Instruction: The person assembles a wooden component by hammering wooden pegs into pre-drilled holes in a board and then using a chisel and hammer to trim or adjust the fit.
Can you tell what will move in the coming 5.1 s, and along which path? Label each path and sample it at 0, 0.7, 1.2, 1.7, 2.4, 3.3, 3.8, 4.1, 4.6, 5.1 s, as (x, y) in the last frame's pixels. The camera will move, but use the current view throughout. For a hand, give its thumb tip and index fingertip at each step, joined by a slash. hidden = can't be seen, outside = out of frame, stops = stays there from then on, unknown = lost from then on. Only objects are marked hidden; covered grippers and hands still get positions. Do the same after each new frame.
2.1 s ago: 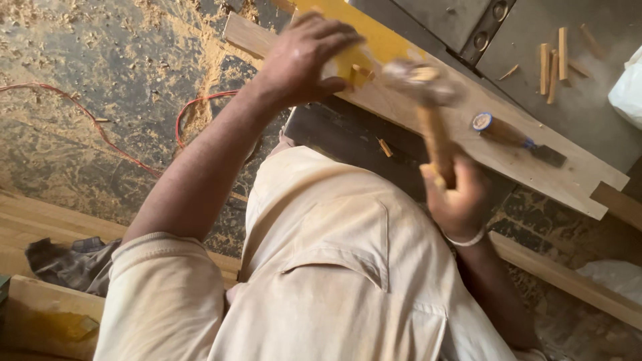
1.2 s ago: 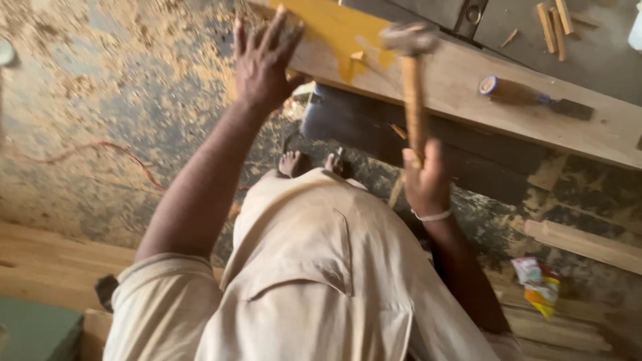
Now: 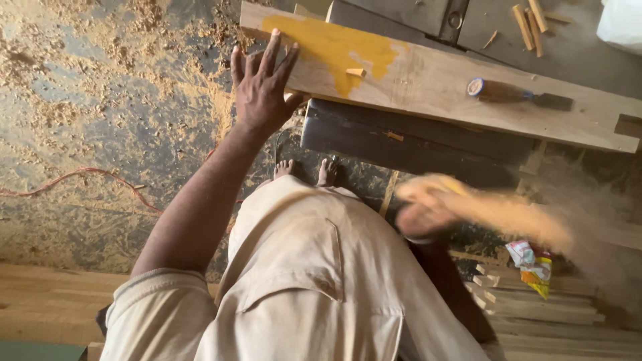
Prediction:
ball-peen hammer with wooden handle: (497, 216) (440, 118) (408, 117) (413, 116) (479, 218) (413, 154) (400, 118) (514, 77) (390, 118) (434, 172)
left hand: (307, 101)/(292, 46) (302, 105)/(289, 49) (301, 105)/(293, 52) (305, 105)/(293, 54) (305, 106)/(292, 53) (303, 107)/(293, 55) (304, 106)/(294, 54) (308, 105)/(296, 49) (309, 103)/(288, 39) (355, 110)/(358, 88)
right hand: (420, 195)/(420, 183) (404, 159)/(411, 157) (405, 171)/(421, 163) (396, 171)/(404, 169) (405, 190)/(411, 180) (392, 181)/(402, 175) (394, 164)/(401, 166) (464, 138)/(462, 133) (422, 164)/(425, 163) (425, 213)/(424, 211)

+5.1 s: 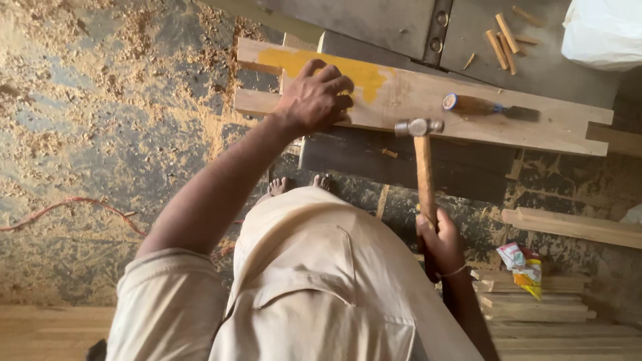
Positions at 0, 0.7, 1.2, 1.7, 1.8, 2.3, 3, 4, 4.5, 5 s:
ball-peen hammer with wooden handle: (424, 175) (423, 148) (418, 105) (406, 120) (376, 113) (381, 104) (371, 115) (567, 201) (535, 196) (536, 208)
long notched board with yellow patch: (421, 100) (429, 101) (430, 97) (422, 100) (419, 96) (414, 99) (414, 98) (401, 116) stops
left hand: (345, 122)/(346, 101) (354, 96)/(358, 37) (352, 29)/(347, 0) (318, 38)/(305, 11) (295, 43)/(282, 24) (255, 72)/(214, 42) (258, 65)/(218, 36) (435, 1)/outside unknown
right hand: (419, 216)/(419, 214) (416, 189)/(424, 190) (437, 139)/(443, 120) (405, 179)/(417, 155) (397, 160)/(411, 137) (396, 155)/(405, 131) (393, 162)/(404, 139) (526, 236)/(517, 238) (510, 236)/(515, 225) (502, 239)/(510, 232)

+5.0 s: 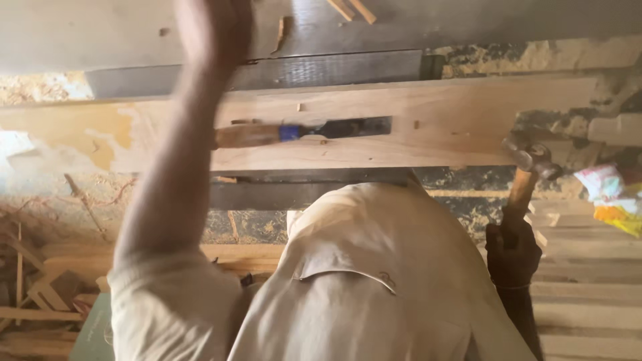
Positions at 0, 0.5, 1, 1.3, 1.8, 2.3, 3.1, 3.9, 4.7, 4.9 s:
ball-peen hammer with wooden handle: (521, 191) (503, 187) (453, 201) (451, 213) (445, 211) (437, 213) outside stops
chisel with wooden handle and blue rings: (291, 131) (183, 140) (149, 190) (123, 196) (123, 196) (123, 196) (148, 161) outside (240, 304) (243, 297)
short wooden peg: hidden (156, 110) (133, 138) (258, 91) hidden hidden (216, 125) stops
long thin wooden peg: (339, 8) (339, 8) (339, 8) (339, 8) (339, 8) (278, 13) (147, 236) (277, 150) (310, 140) (313, 135)
left hand: (245, 13)/(252, 16) (198, 137)/(191, 129) (170, 151)/(167, 145) (266, 90)/(262, 80) (308, 37)/(310, 27) outside (139, 213)/(146, 205) (285, 117)/(278, 98) (310, 100)/(305, 93) (313, 94)/(306, 87)
right hand: (489, 224)/(507, 212) (486, 214)/(500, 209) (481, 200)/(498, 188) (484, 214)/(503, 202) (492, 212)/(509, 201) (490, 219)/(511, 209) (216, 134)/(187, 110) (339, 202)/(360, 156) (302, 185)/(326, 150) (306, 173)/(327, 137)

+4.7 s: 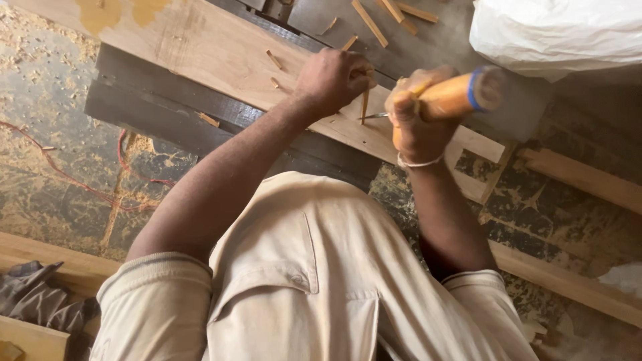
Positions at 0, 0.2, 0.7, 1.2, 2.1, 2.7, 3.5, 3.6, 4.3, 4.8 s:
chisel with wooden handle and blue rings: (431, 102) (431, 101) (438, 106) (433, 99) (496, 135) (475, 139) (471, 116) (481, 125) (451, 115) (435, 104)
left hand: (369, 79)/(364, 75) (370, 78)/(363, 73) (376, 79)/(368, 71) (377, 82)/(368, 69) (376, 79)/(367, 67) (369, 79)/(362, 69) (368, 77)/(363, 60) (371, 79)/(364, 67) (366, 74)/(358, 68) (364, 71)/(357, 62)
right hand: (399, 102)/(421, 88) (406, 95)/(426, 80) (423, 102)/(456, 71) (418, 81)/(447, 66) (449, 103)/(467, 93) (430, 114)/(456, 103) (435, 100)/(469, 84) (433, 105)/(464, 89) (427, 102)/(454, 96) (421, 100)/(453, 87)

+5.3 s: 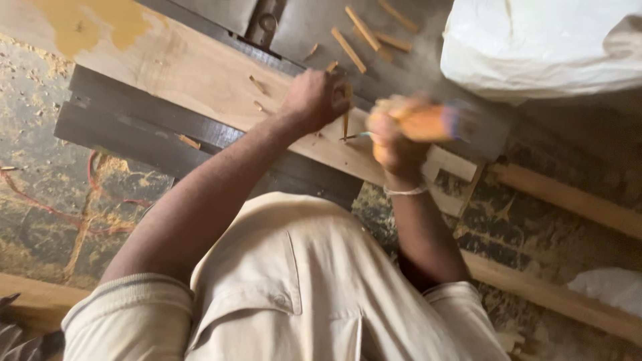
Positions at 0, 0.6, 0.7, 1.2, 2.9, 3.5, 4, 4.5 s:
ball-peen hammer with wooden handle: hidden hidden hidden hidden (415, 179) (415, 189) (382, 215) (356, 213)
chisel with wooden handle and blue rings: (409, 125) (459, 127) (435, 117) (463, 123) (374, 47) hidden hidden hidden
long thin wooden peg: (345, 117) (343, 120) (343, 121) (341, 122) (347, 128) (350, 136) (360, 139) hidden
left hand: (346, 96)/(341, 88) (345, 104)/(338, 97) (349, 103)/(342, 95) (349, 110)/(341, 100) (347, 136)/(349, 112) (351, 147)/(346, 136) (352, 144)/(351, 134) (343, 147)/(341, 138)
right hand: (400, 123)/(433, 109) (400, 113)/(418, 107) (397, 110)/(411, 111) (394, 110)/(410, 103) (388, 59)/(401, 45) (411, 214)/(420, 211) (371, 245)/(396, 231) (353, 237)/(376, 225)

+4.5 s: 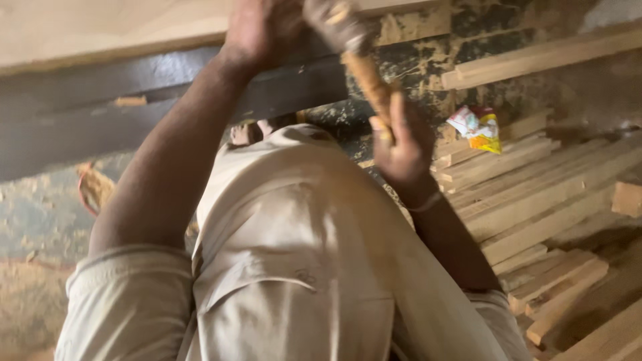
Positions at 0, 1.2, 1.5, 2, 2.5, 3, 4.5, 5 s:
ball-peen hammer with wooden handle: (367, 78) (442, 100) (383, 65) (406, 74) (452, 112) (492, 200) (403, 136) (433, 103)
long thin wooden peg: hidden (329, 22) (335, 25) (336, 26) (336, 28) (332, 28) (332, 58) outside
left hand: (312, 22)/(304, 11) (324, 50)/(327, 15) (330, 51)/(332, 12) (331, 51)/(335, 17) (328, 54)/(333, 19) (328, 55)/outside (329, 72)/(332, 24) (309, 18)/(298, 19)
right hand: (374, 116)/(395, 85) (419, 137)/(430, 116) (392, 115)/(406, 92) (398, 118)/(417, 95) (416, 131)/(438, 108) (414, 129)/(410, 121) (403, 167)/(410, 141) (426, 144)/(429, 128)

